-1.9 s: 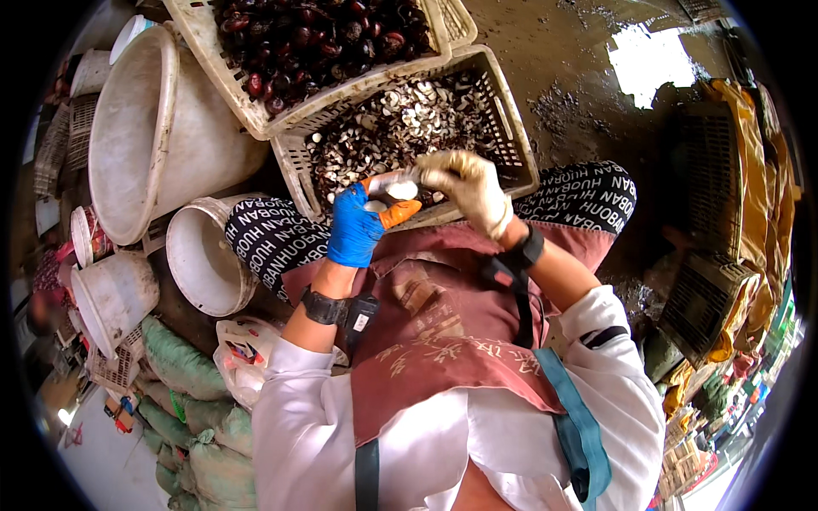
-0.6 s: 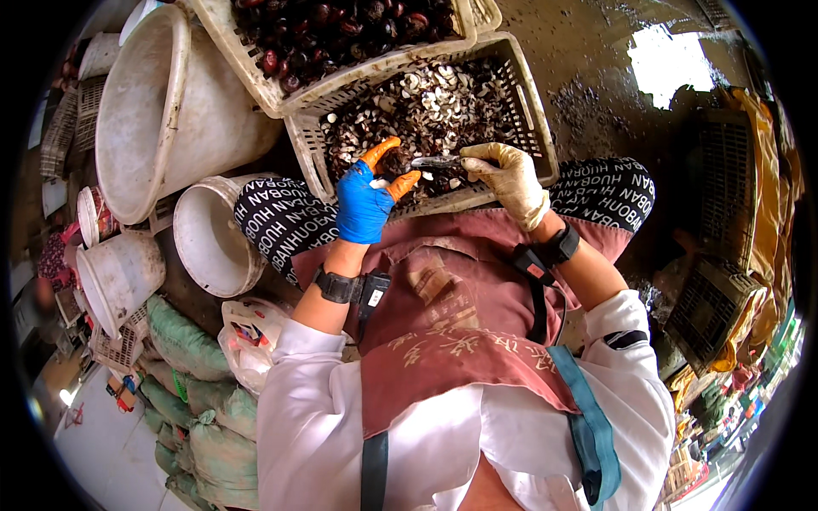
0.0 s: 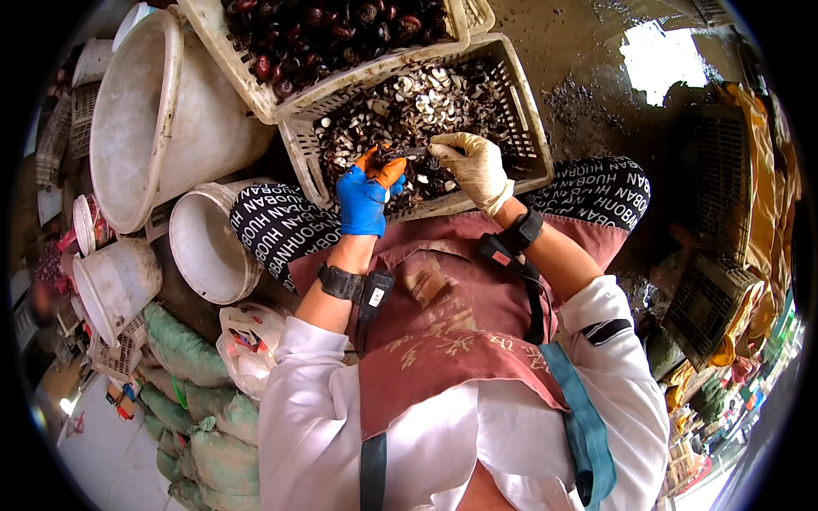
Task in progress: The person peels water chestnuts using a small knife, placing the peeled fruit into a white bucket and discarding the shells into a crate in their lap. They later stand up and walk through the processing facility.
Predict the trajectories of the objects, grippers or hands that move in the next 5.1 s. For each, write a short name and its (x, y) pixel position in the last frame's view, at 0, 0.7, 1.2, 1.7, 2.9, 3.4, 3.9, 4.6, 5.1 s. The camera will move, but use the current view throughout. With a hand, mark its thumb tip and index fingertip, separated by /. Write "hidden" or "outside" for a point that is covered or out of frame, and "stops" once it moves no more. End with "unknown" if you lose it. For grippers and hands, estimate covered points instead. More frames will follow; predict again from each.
small metal peeling knife: (409, 152) (452, 141) (404, 182) (454, 144) (426, 150) (411, 166) (409, 172) (442, 157) (440, 142)
water chestnut: (382, 160) (412, 175) (409, 172) (418, 175) (401, 180) (407, 184) (409, 187) (413, 182) (412, 178)
left hand: (400, 165)/(391, 151) (420, 188)/(416, 161) (424, 189)/(413, 161) (430, 192)/(419, 163) (395, 181)/(405, 165) (400, 183)/(409, 167) (403, 184)/(410, 169) (402, 178)/(414, 159) (400, 176)/(407, 159)
right hand: (432, 151)/(434, 146) (458, 150)/(460, 141) (439, 172)/(439, 159) (466, 145)/(466, 136) (447, 155)/(446, 146) (441, 162)/(439, 152) (439, 166)/(436, 156) (454, 157)/(454, 155) (453, 155)/(453, 143)

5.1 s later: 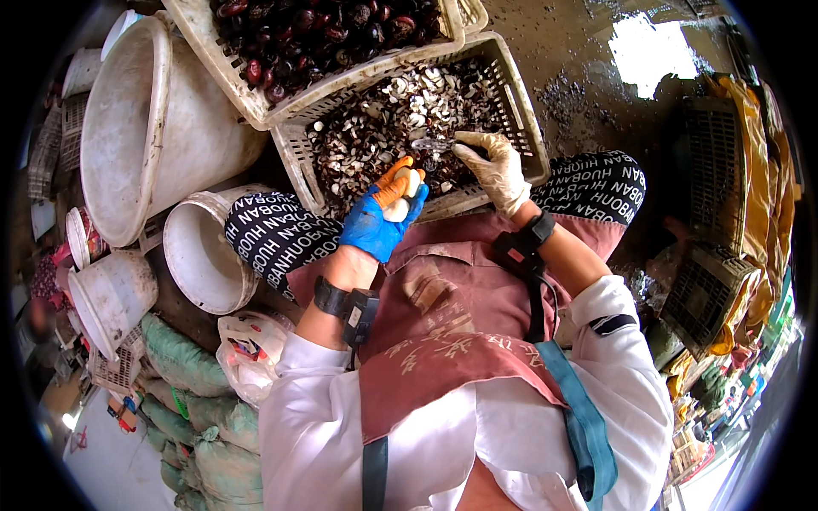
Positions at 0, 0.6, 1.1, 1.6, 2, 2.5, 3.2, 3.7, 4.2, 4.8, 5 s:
small metal peeling knife: (435, 144) (424, 161) (428, 159) (427, 155) (403, 182) (436, 142) (437, 129) (396, 135) (416, 143) (393, 177) (428, 144)
water chestnut: (408, 181) (408, 188) (404, 189) (402, 188) (406, 190) (367, 171) hidden hidden hidden hidden hidden
water chestnut: hidden hidden hidden hidden hidden hidden (353, 51) (374, 145) (372, 178) (394, 181) (398, 179)
peeled white water chestnut: (396, 211) (392, 216) (390, 217) (388, 218) (390, 219) (357, 188) (360, 172) (363, 160) (366, 190) (375, 196) (376, 199)
left hand: (396, 180)/(402, 163) (406, 187)/(412, 169) (402, 189)/(403, 167) (400, 185)/(405, 162) (402, 188)/(406, 161) (351, 133)/(366, 134) (376, 61)/(360, 32) (398, 159)/(390, 121) (405, 188)/(392, 159) (412, 196)/(399, 166) (416, 196)/(402, 171)
right hand: (449, 157)/(448, 145) (444, 163)/(442, 152) (443, 164)/(441, 153) (444, 161)/(443, 150) (436, 170)/(436, 154) (456, 149)/(452, 145) (462, 138)/(455, 138) (427, 141)/(421, 138) (442, 150)/(440, 142) (425, 171)/(423, 160) (451, 153)/(449, 144)

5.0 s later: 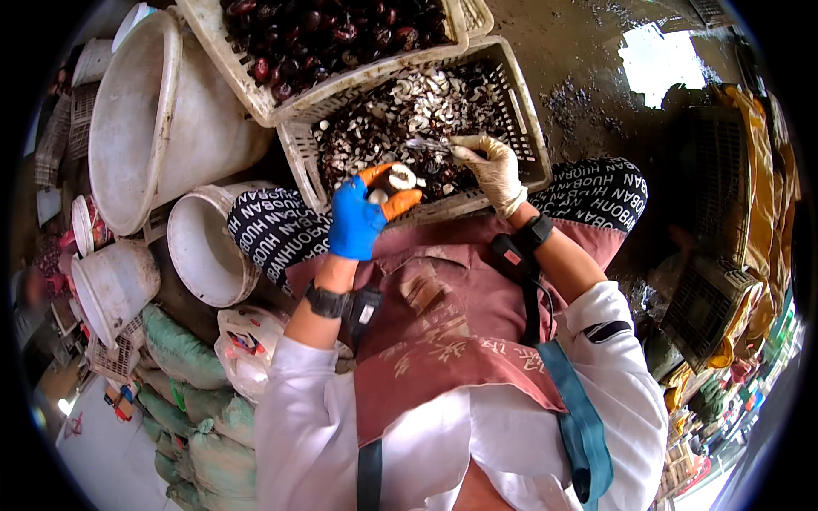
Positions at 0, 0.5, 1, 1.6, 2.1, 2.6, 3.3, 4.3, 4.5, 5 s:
small metal peeling knife: (432, 144) (399, 169) (443, 141) (442, 185) (426, 158) (425, 164) (423, 146) (428, 166) (434, 190) (427, 148)
water chestnut: (400, 178) (405, 186) (404, 182) (414, 212) (395, 173) (388, 163) (382, 158) (400, 186) (410, 214) (394, 167)
peeled white water chestnut: (377, 197) (383, 199) (382, 202) (389, 214) (373, 192) (368, 183) (366, 180) (377, 195) (386, 214) (365, 179)
left hand: (417, 196)/(405, 170) (424, 197)/(410, 172) (419, 201)/(406, 167) (424, 232)/(422, 196) (414, 195)/(399, 158) (403, 177)/(382, 147) (402, 175)/(384, 144) (410, 207)/(408, 171) (416, 231)/(424, 200) (405, 196)/(400, 151)
right hand: (454, 154)/(452, 145) (438, 166)/(437, 158) (464, 149)/(463, 138) (464, 173)/(456, 159) (453, 161)/(447, 154) (451, 163)/(451, 151) (456, 147)/(455, 130) (459, 166)/(451, 144) (457, 185)/(443, 165) (456, 148)/(448, 140)

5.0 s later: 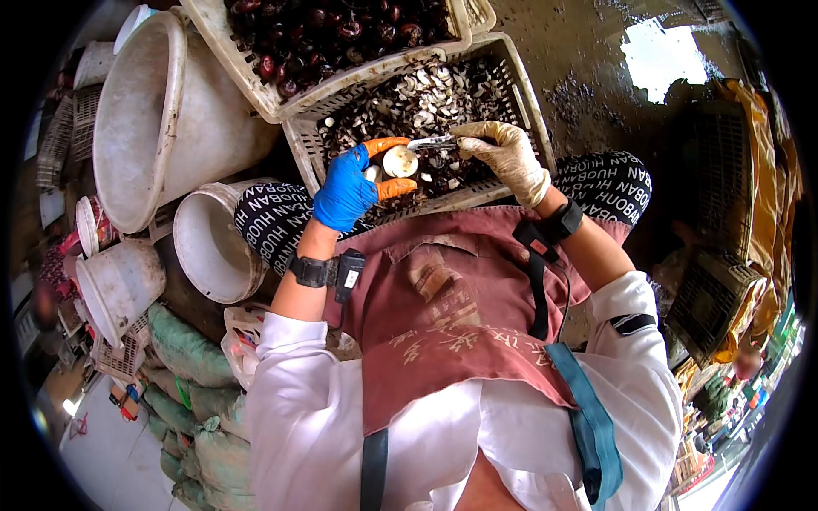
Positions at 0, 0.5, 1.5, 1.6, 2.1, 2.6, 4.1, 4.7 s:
small metal peeling knife: (433, 142) (427, 151) (431, 143) (427, 144) (436, 152) (409, 129) (421, 127) (434, 124)
water chestnut: (400, 161) (397, 153) (388, 143) (383, 145) (393, 157) (418, 160) (374, 133) (394, 129)
peeled white water chestnut: (372, 172) (376, 170) (375, 167) (372, 166) (379, 174) (405, 180) hidden hidden
left hand: (412, 189)/(407, 145) (412, 169)/(395, 137) (408, 161)/(394, 126) (402, 160)/(389, 125) (412, 173)/(399, 138) (438, 179)/(423, 143) (395, 128)/(401, 121) (415, 130)/(419, 120)
right hand: (461, 142)/(453, 134) (452, 146)/(451, 141) (459, 146)/(455, 137) (456, 147)/(454, 137) (463, 150)/(462, 141) (438, 133)/(437, 124) (435, 140)/(440, 125) (446, 138)/(451, 123)

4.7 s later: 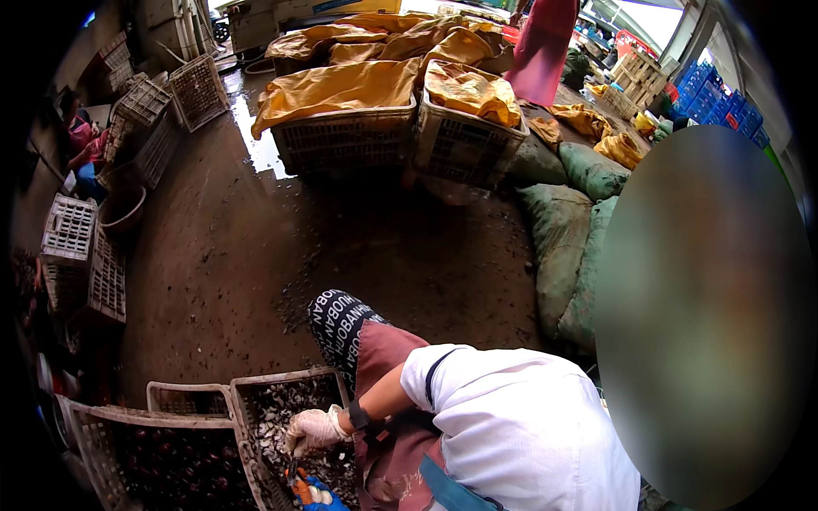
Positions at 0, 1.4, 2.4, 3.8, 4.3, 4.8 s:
small metal peeling knife: (291, 461) (310, 470) (241, 454) hidden hidden hidden
water chestnut: (298, 478) (308, 496) hidden hidden hidden hidden
left hand: (299, 466)/(294, 459) (312, 490)/(296, 484) outside outside (167, 483)/(132, 446) (230, 182)/(223, 162)
right hand: (302, 456)/(292, 449) (313, 456)/(304, 454) (248, 432)/(235, 440) (258, 486)/(240, 471) (542, 172)/(544, 178) (642, 243)/(642, 252)

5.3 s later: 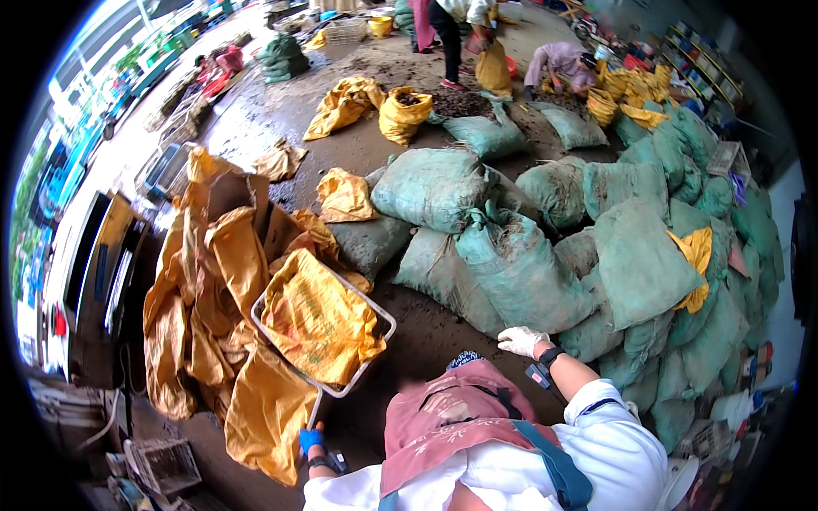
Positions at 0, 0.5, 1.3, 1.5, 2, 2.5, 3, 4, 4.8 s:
left hand: (323, 425)/(307, 422) (356, 413)/(341, 415) (282, 232)/(264, 234) (279, 244)/(265, 250) (248, 220)/(236, 235) (211, 170)/(200, 174) (246, 94)/(242, 94) (326, 12)/(327, 11) (362, 31)/(361, 33)
right hand: (503, 347)/(503, 339) (538, 308)/(541, 305) (480, 201)/(485, 200) (445, 181)/(452, 182) (411, 126)/(418, 128) (389, 91)/(395, 93) (342, 79)/(349, 81) (349, 62)/(353, 66) (414, 41)/(414, 44)

